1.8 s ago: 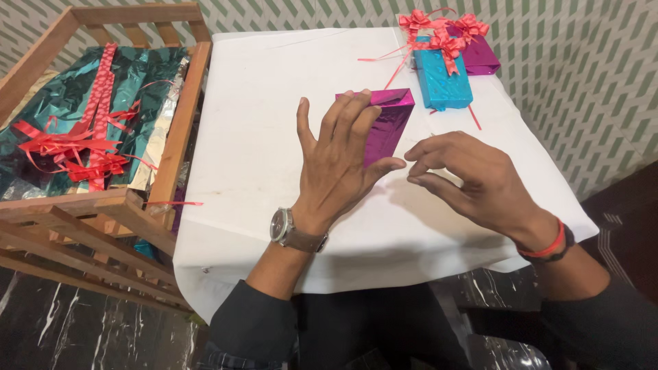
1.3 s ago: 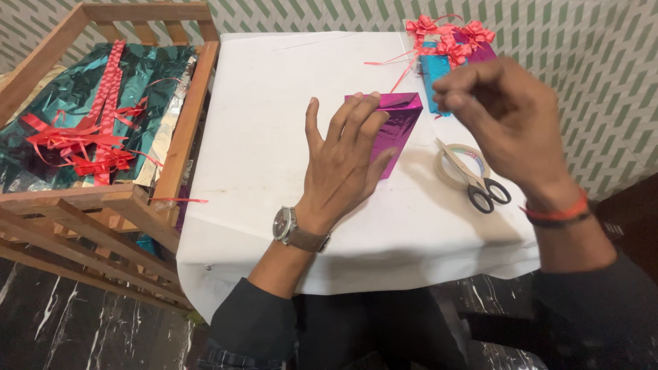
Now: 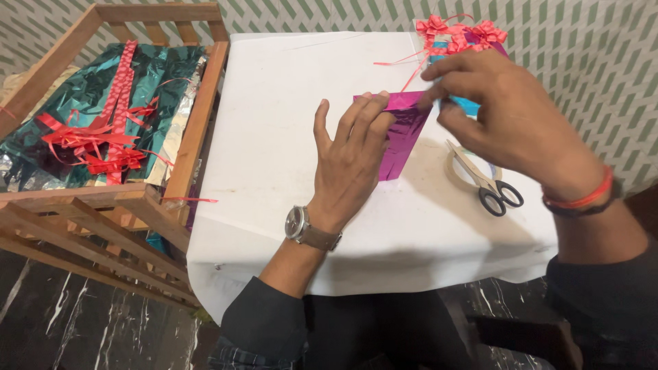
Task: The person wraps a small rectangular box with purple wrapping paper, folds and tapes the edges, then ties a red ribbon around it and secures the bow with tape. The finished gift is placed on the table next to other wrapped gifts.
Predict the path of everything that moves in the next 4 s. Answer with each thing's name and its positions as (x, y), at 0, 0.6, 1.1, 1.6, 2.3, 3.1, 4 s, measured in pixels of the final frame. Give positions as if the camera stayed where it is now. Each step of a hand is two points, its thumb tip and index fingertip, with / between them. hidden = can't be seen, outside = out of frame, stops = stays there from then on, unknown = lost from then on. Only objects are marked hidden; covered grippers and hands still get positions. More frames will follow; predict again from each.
box in purple foil wrapping paper: (395, 132) (393, 132) (393, 132) (392, 131) (404, 124) (395, 115) (406, 123)
left hand: (381, 138)/(390, 116) (377, 136)/(392, 112) (377, 138)/(393, 115) (378, 136)/(392, 112) (389, 136)/(401, 109) (356, 137)/(351, 105) (380, 133)/(374, 100)
right hand: (441, 110)/(429, 100) (409, 117)/(407, 106) (409, 115)/(404, 100) (402, 120)/(404, 98) (402, 143)/(402, 116) (401, 131)/(405, 129) (409, 126)/(414, 101)

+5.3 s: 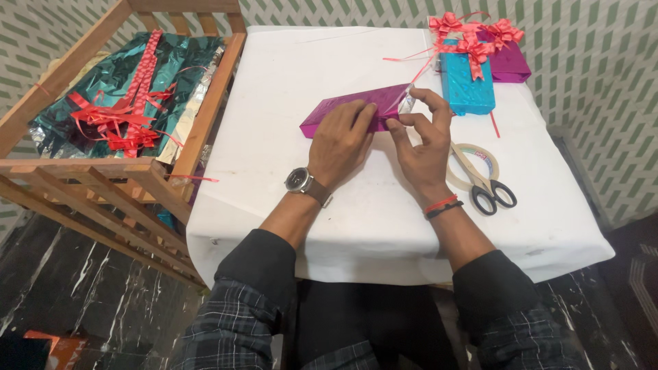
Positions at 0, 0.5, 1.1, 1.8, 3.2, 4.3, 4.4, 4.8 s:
left hand: (371, 132)/(371, 105) (356, 125)/(364, 99) (356, 127)/(363, 103) (356, 127)/(364, 103) (365, 133)/(370, 107) (370, 132)/(377, 115) (372, 134)/(379, 115) (373, 134)/(393, 122)
right hand: (386, 124)/(396, 124) (401, 134)/(399, 118) (384, 140)/(389, 124) (388, 134)/(391, 119) (373, 142)/(397, 126) (391, 131)/(405, 122) (385, 131)/(403, 127) (399, 123)/(403, 123)

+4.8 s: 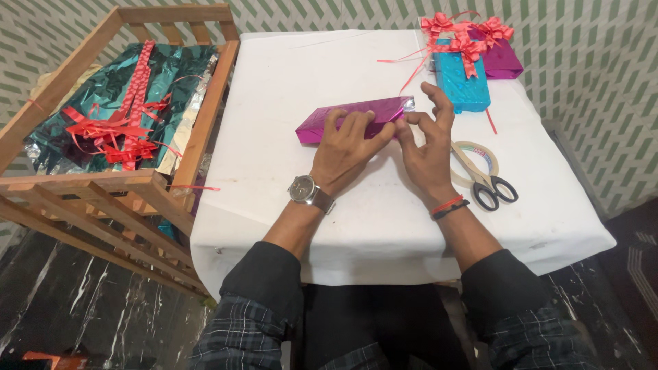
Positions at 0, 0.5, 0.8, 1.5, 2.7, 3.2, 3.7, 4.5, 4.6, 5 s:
box in purple foil wrapping paper: (355, 117) (379, 99) (385, 117) (348, 106) (381, 115) (386, 123) (388, 128) stops
left hand: (372, 135)/(391, 123) (366, 117)/(368, 92) (372, 110)/(360, 80) (313, 91)/(304, 85) (370, 118)/(359, 89) (367, 116)/(366, 96) (368, 117)/(372, 102) (364, 116)/(372, 105) (365, 116)/(372, 104) (371, 121)/(375, 110)
right hand: (397, 123)/(401, 124) (442, 109)/(435, 91) (417, 113)/(422, 95) (398, 140)/(400, 103) (406, 124)/(413, 103) (414, 124)/(427, 96) (416, 130)/(430, 98) (419, 132)/(422, 102) (419, 130)/(422, 101) (424, 115)/(422, 107)

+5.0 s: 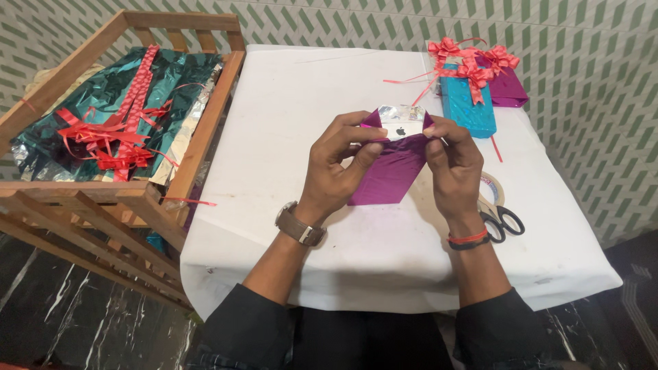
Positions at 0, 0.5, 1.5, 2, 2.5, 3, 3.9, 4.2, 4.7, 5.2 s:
box in purple foil wrapping paper: (391, 158) (388, 158) (398, 158) (391, 162) (393, 167) (392, 169) (392, 171) (393, 172) (394, 173) (402, 171)
left hand: (378, 147)/(382, 135) (374, 136)/(380, 126) (379, 162)/(358, 131) (376, 156)/(381, 137) (376, 149)/(382, 135) (377, 138)/(376, 122) (377, 138)/(388, 131) (379, 140)/(388, 136) (378, 140)/(387, 143) (409, 156)/(412, 120)
right hand: (431, 143)/(430, 134) (432, 134)/(421, 127) (432, 152)/(453, 123) (428, 150)/(434, 135) (435, 147)/(430, 137) (429, 139)/(419, 127) (438, 134)/(433, 129) (441, 139)/(437, 135) (444, 140)/(437, 135) (452, 134)/(438, 135)

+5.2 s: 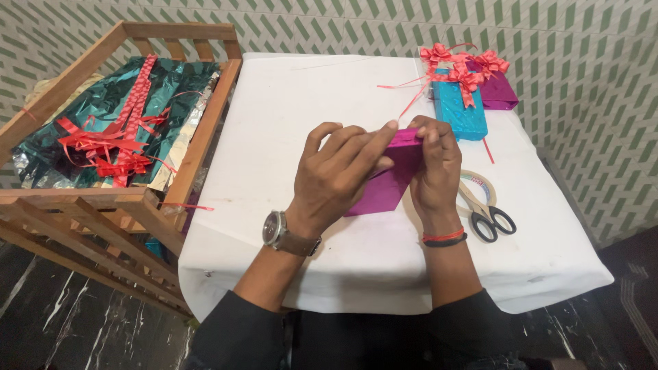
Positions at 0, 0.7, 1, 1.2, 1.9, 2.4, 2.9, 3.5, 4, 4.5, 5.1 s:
black-handled scissors: (482, 212) (482, 212) (472, 203) (468, 201) (487, 178) (488, 202) (434, 202) (405, 226) (395, 244) (458, 267) (393, 243)
roll of clear tape: (473, 192) (473, 192) (473, 192) (461, 195) (454, 190) (492, 158) (460, 162) (430, 194) (413, 209) (407, 207) (416, 209)
left hand: (392, 157)/(393, 122) (382, 174)/(401, 133) (382, 171)/(403, 130) (381, 171)/(402, 129) (381, 173)/(402, 131) (402, 188)/(413, 132) (391, 176)/(411, 149) (385, 175)/(396, 152) (387, 172)/(389, 151) (392, 172)/(387, 153) (402, 174)/(385, 152)
right hand: (435, 135)/(422, 137) (473, 158)/(473, 146) (469, 205)/(480, 186) (460, 202)/(471, 178) (465, 174)/(476, 164) (466, 185)/(480, 176) (412, 187)/(430, 180) (385, 212)/(399, 209) (375, 231)/(387, 222) (449, 242)/(434, 233) (377, 235)/(373, 221)

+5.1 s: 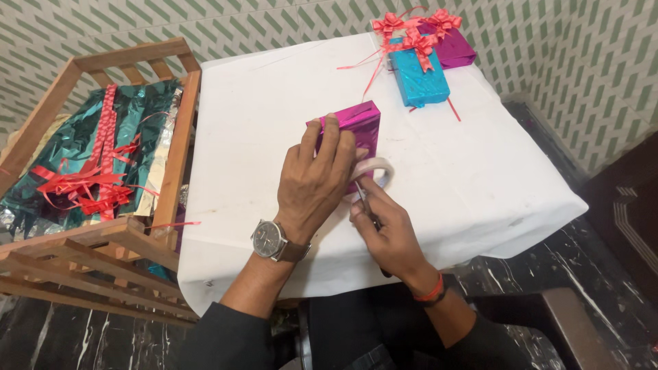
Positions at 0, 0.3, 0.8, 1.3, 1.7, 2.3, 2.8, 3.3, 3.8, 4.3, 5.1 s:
black-handled scissors: (370, 214) (355, 229) (431, 213) (403, 163) (410, 162) (419, 217) (411, 206) (411, 168) (458, 129) (441, 158) (404, 136)
roll of clear tape: (370, 177) (360, 191) (360, 193) (361, 192) (358, 192) (359, 190) (359, 190) (368, 181) (428, 160) (431, 160) hidden
left hand: (364, 147)/(343, 129) (356, 144)/(342, 127) (359, 148)/(342, 129) (362, 147)/(340, 129) (360, 148)/(339, 128) (361, 147)/(340, 127) (363, 147)/(340, 127) (361, 148)/(341, 128) (382, 173)/(342, 129) stops
right hand: (355, 209)/(350, 198) (350, 234)/(363, 235) (441, 197)/(414, 201) (429, 139)/(404, 143) (416, 171)/(411, 146) (475, 202)/(388, 217) (452, 190)/(384, 199) (384, 176)/(396, 156) (445, 149)/(454, 129) (449, 165)/(427, 150) (395, 160)/(395, 182)

